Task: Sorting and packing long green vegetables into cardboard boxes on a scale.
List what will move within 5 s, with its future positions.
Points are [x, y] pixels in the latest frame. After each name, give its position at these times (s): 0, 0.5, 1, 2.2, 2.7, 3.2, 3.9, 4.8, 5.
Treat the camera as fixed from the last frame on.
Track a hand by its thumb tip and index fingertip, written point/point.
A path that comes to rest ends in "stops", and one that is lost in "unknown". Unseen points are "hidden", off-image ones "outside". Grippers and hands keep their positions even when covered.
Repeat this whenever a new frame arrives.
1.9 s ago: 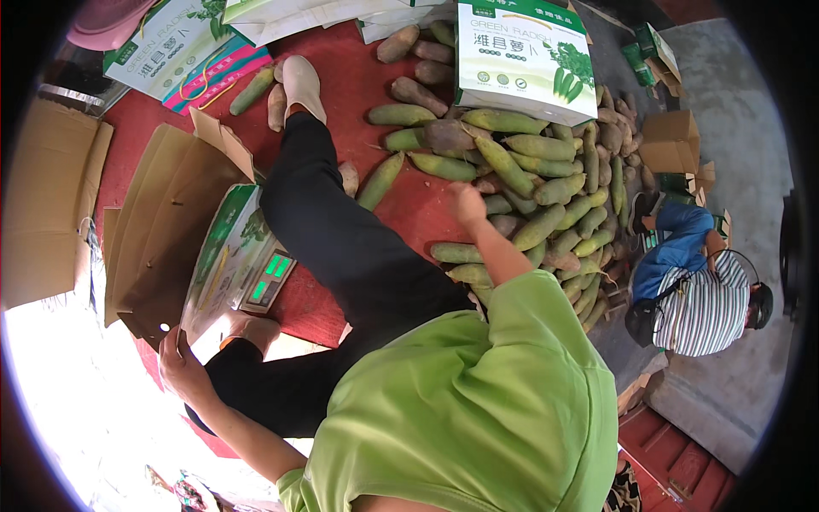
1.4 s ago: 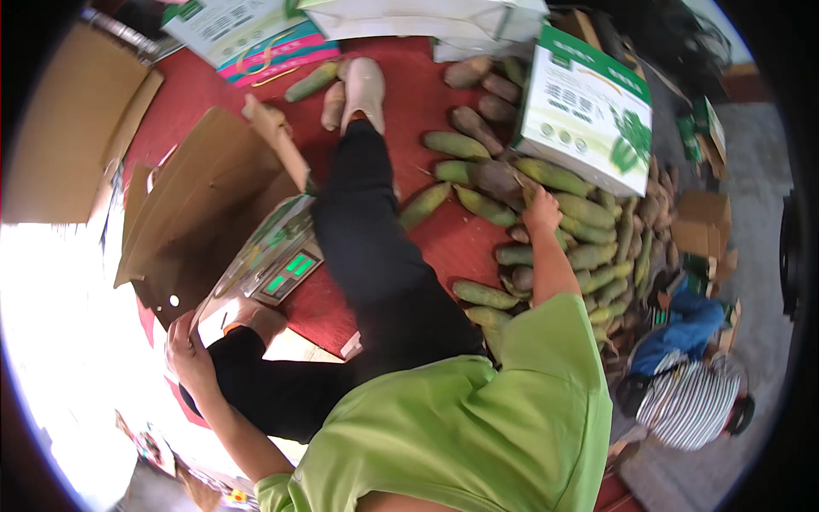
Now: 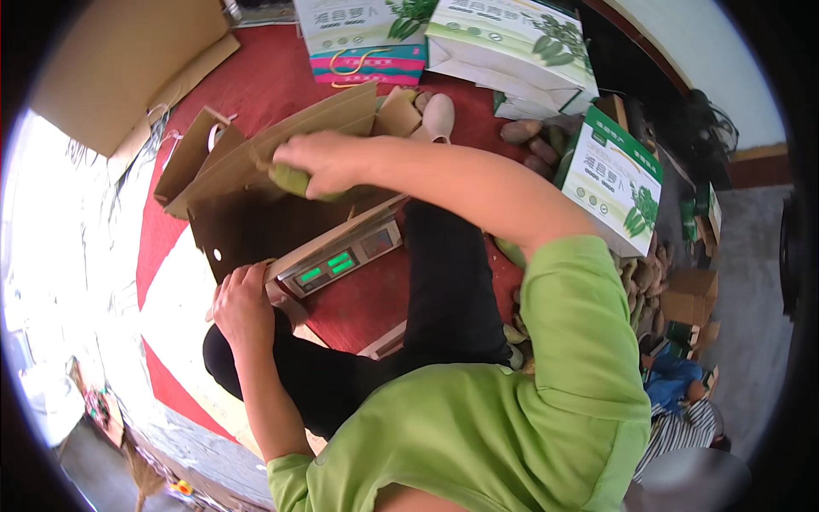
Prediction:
green and white cardboard gift box: [292, 198] [290, 188] [303, 188] [300, 188] [307, 198] [307, 194] [302, 195] [302, 186] [308, 187]
green radish with long root: [297, 178] hidden hidden hidden [354, 215] [354, 215] hidden hidden hidden
brownish radish: hidden hidden hidden [464, 281] [489, 242] [532, 169] [317, 213] hidden hidden
left hand: [257, 281]/[263, 267] [254, 280]/[257, 266] [247, 277]/[250, 264] [244, 281]/[247, 267] [254, 292]/[260, 271] [265, 283]/[269, 269] [268, 284]/[270, 274] [253, 272]/[254, 263] [247, 271]/[247, 262]
right hand: [313, 191]/[284, 162] [286, 206]/[278, 192] [453, 181]/[451, 167] [461, 286]/[479, 273] [465, 278]/[479, 266] [514, 190]/[543, 143] [345, 216]/[314, 202] [508, 227]/[508, 217] [535, 273]/[537, 270]

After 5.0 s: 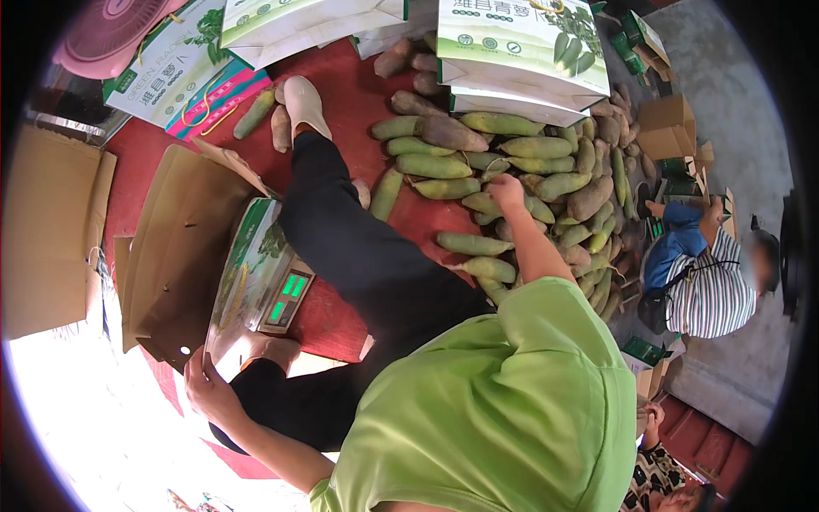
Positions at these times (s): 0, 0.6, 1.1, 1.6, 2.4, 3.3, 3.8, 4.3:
green and white cardboard gift box: [205, 259] [196, 260] [198, 263] [187, 275] [182, 290] [195, 263] [200, 259] [205, 272]
plump green radish: [485, 204] [486, 184] [467, 201] [233, 218] [154, 299] hidden hidden hidden
left hand: [203, 358]/[200, 350] [203, 359]/[199, 351] [214, 365]/[209, 351] [213, 361]/[207, 348] [220, 353]/[214, 341] [208, 356]/[205, 345] [200, 349]/[193, 341] [184, 343]/[178, 332]
right hand: [483, 186]/[485, 181] [486, 206]/[484, 193] [492, 212]/[490, 197] [432, 152]/[428, 107] [202, 262]/[181, 233] [212, 178]/[197, 159] [429, 206]/[433, 196] [486, 228]/[491, 220]

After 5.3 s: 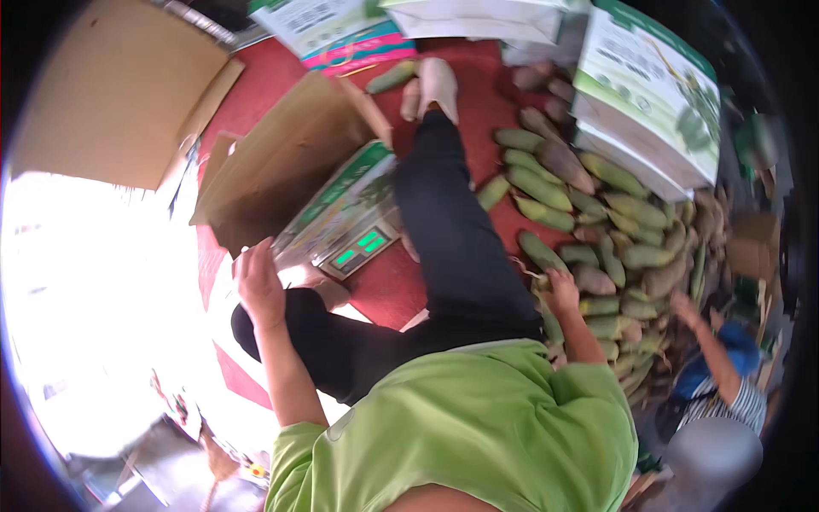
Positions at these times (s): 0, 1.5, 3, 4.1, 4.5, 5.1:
green radish with thin root: [544, 287] hidden hidden [305, 194] stops
yellow-green radish: hidden hidden [606, 323] [623, 327] [600, 198] [295, 148]
left hand: [267, 254]/[268, 241] [267, 254]/[265, 236] outside outside [292, 329]/[233, 271] [290, 263]/[281, 244]
right hand: [545, 290]/[550, 269] [480, 126]/[477, 115] [571, 298]/[574, 294] [604, 310]/[621, 314] [589, 210]/[617, 183] [306, 168]/[261, 136]

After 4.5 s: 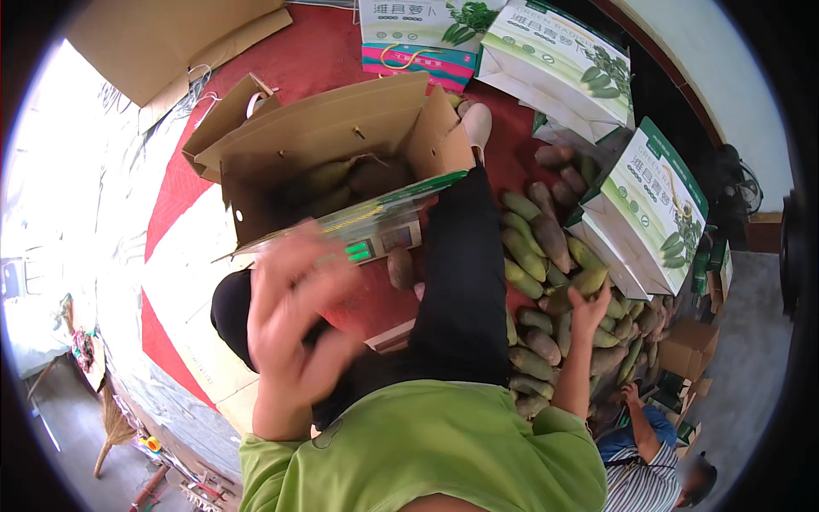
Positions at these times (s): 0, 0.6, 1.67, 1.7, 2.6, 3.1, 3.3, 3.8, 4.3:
green and white cardboard gift box: [335, 166] [327, 170] [338, 175] [339, 176] [332, 164] [334, 166] [338, 165] [328, 178] [328, 184]
yellow-green radish: [582, 284] [377, 136] hidden hidden hidden [387, 194] stops
brown-green radish: [489, 364] [489, 364] [489, 364] [489, 364] [475, 354] [509, 327] [551, 267] [392, 114] hidden
left hand: [372, 345]/[350, 263] [319, 254]/[321, 230] [291, 229]/[294, 207] [291, 229]/[293, 207] [288, 230]/[289, 210] [306, 248]/[311, 230] [320, 251]/[321, 235] [326, 261]/[325, 243] [319, 249]/[319, 231]
right hand: [571, 291]/[600, 277] [391, 165]/[369, 106] [520, 335]/[524, 331] [510, 339]/[513, 336] [460, 357]/[481, 353] [499, 335]/[519, 321] [543, 277]/[572, 257] [410, 156]/[400, 73] [307, 186]/[291, 158]

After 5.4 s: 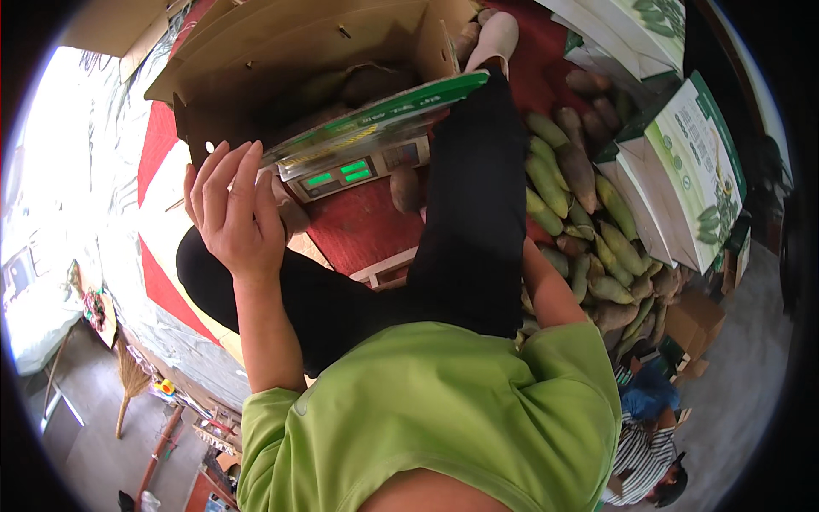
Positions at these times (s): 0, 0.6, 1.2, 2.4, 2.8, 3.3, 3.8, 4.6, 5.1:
green and white cardboard gift box: [314, 83] [321, 74] [296, 74] [297, 114] [327, 101] [345, 79] [328, 75] [303, 84] [278, 91]
long green radish: [579, 278] [579, 278] [579, 278] [579, 278] [579, 278] [579, 278] [573, 265] [584, 252] [577, 33]
left hand: [258, 170]/[257, 144] [267, 183]/[261, 157] [267, 182]/[257, 156] [255, 166]/[247, 143] [241, 166]/[237, 142] [225, 157]/[226, 137] [228, 159]/[229, 137] [270, 173]/[265, 155] [268, 174]/[261, 157]
right hand: [499, 203]/[499, 189] [528, 189]/[527, 174] [506, 179]/[511, 164] [362, 50]/outside [563, 156]/[568, 143] [490, 243]/[488, 240] [567, 258]/[570, 245] [589, 258]/[597, 241] [672, 106]/[689, 68]

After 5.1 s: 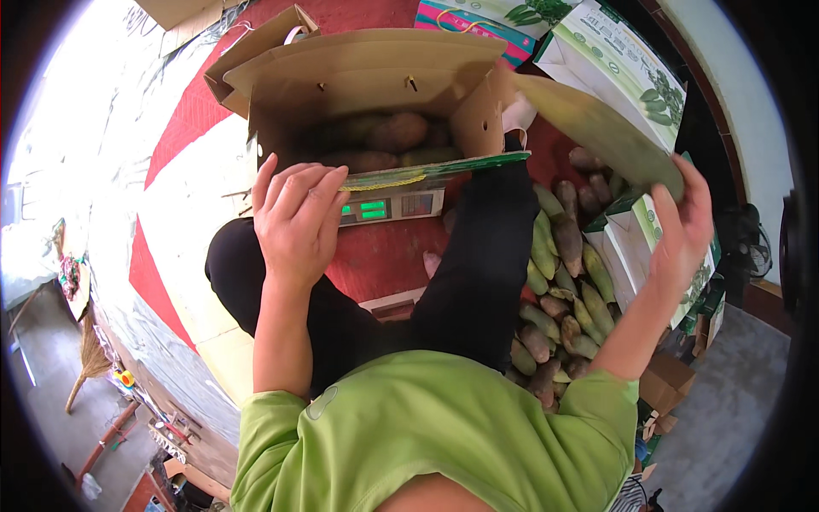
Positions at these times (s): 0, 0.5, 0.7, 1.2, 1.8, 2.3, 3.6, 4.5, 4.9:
green and white cardboard gift box: [371, 122] [366, 139] [371, 144] [372, 144] [378, 139] [378, 119] [203, 155] [224, 421] [257, 441]
long green radish: [599, 131] [352, 140] [352, 140] [352, 140] [352, 140] [352, 140] hidden hidden hidden
left hand: [341, 190]/[342, 173] [334, 180]/[335, 165] [336, 179]/[337, 165] [334, 178]/[336, 163] [331, 175]/[335, 159] [341, 183]/[342, 160] [175, 229]/[178, 228] [235, 456]/[238, 457] [247, 464]/[246, 459]
right hand: [657, 189]/[675, 160] [506, 116]/[508, 94] [568, 173]/[568, 162] [513, 275]/[512, 269] [513, 261]/[515, 255] [545, 204]/[548, 196] outside [220, 383]/[220, 376] [253, 406]/[254, 396]

